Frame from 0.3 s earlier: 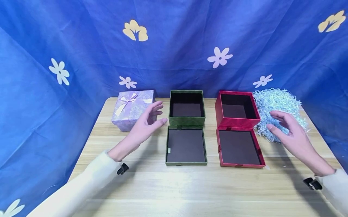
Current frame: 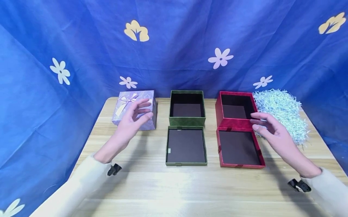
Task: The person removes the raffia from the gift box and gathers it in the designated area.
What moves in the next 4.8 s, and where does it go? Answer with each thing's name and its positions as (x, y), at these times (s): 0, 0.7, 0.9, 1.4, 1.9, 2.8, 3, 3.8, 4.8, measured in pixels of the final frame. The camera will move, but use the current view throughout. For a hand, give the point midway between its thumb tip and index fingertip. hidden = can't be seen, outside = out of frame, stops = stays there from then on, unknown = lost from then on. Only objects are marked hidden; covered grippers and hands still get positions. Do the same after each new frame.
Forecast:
left hand: (141, 107) (110, 101) (103, 100) (103, 103) (108, 101) (108, 102) (108, 102) (106, 98) (97, 103)
right hand: (244, 120) (201, 113) (188, 114) (159, 105) (143, 103) (140, 103) stops

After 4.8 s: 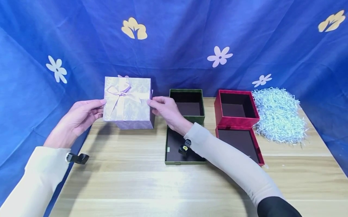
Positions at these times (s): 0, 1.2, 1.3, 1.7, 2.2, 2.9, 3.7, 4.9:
purple gift box lid with bow: (127, 99) (115, 112) (114, 119) (120, 134) (128, 143) (131, 145) stops
left hand: (95, 103) (81, 112) (80, 114) (86, 131) (95, 142) (101, 146) (99, 124) (110, 105)
right hand: (139, 101) (140, 114) (139, 116) (135, 131) (136, 145) (137, 150) (134, 112) (113, 106)

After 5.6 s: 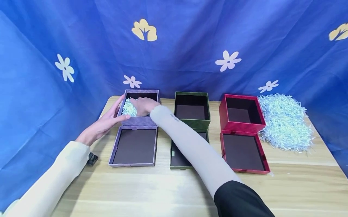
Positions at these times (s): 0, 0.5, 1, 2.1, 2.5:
bunch of light blue raffia: (132, 108) (131, 108) (130, 107) (134, 97) (149, 88)
right hand: (120, 108) (119, 110) (117, 108) (123, 87) (138, 76)

